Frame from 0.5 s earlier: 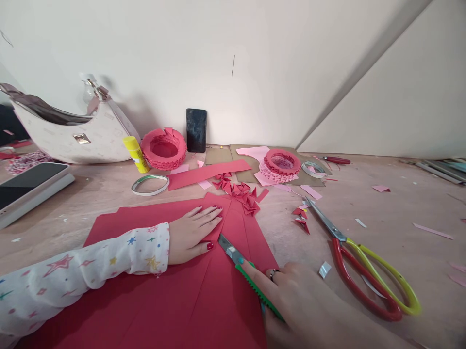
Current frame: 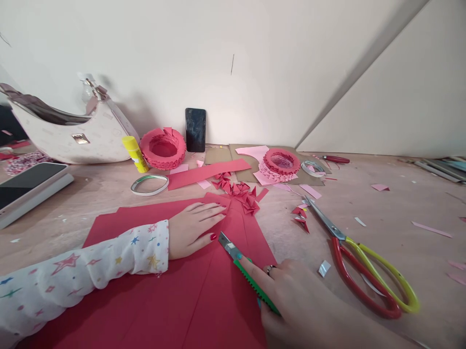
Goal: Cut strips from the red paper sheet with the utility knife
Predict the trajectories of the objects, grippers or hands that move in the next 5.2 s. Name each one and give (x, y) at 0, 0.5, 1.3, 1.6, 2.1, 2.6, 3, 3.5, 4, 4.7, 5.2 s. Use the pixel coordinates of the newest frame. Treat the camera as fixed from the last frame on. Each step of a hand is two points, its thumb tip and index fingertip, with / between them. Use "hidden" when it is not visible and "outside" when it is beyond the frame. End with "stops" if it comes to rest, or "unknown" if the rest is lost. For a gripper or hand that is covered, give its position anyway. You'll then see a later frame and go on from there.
green utility knife: (247, 270) (246, 270) (245, 266) (245, 261) (247, 269) (244, 265) (247, 262) (248, 254) (247, 256) (247, 251) (245, 249)
left hand: (214, 236)/(226, 218) (215, 249)/(229, 219) (215, 250)/(228, 216) (216, 250)/(228, 215) (214, 250)/(229, 222) (216, 253)/(229, 218) (216, 254)/(228, 216) (217, 253)/(229, 217) (218, 236)/(232, 217) (220, 238)/(232, 209) unknown
right hand: (273, 295)/(242, 258) (271, 298)/(239, 264) (269, 292)/(241, 261) (269, 287)/(239, 249) (272, 296)/(243, 264) (269, 291)/(235, 249) (272, 286)/(243, 253) (269, 278)/(243, 244) (269, 285)/(243, 250) (267, 272)/(243, 235) (265, 272)/(239, 235)

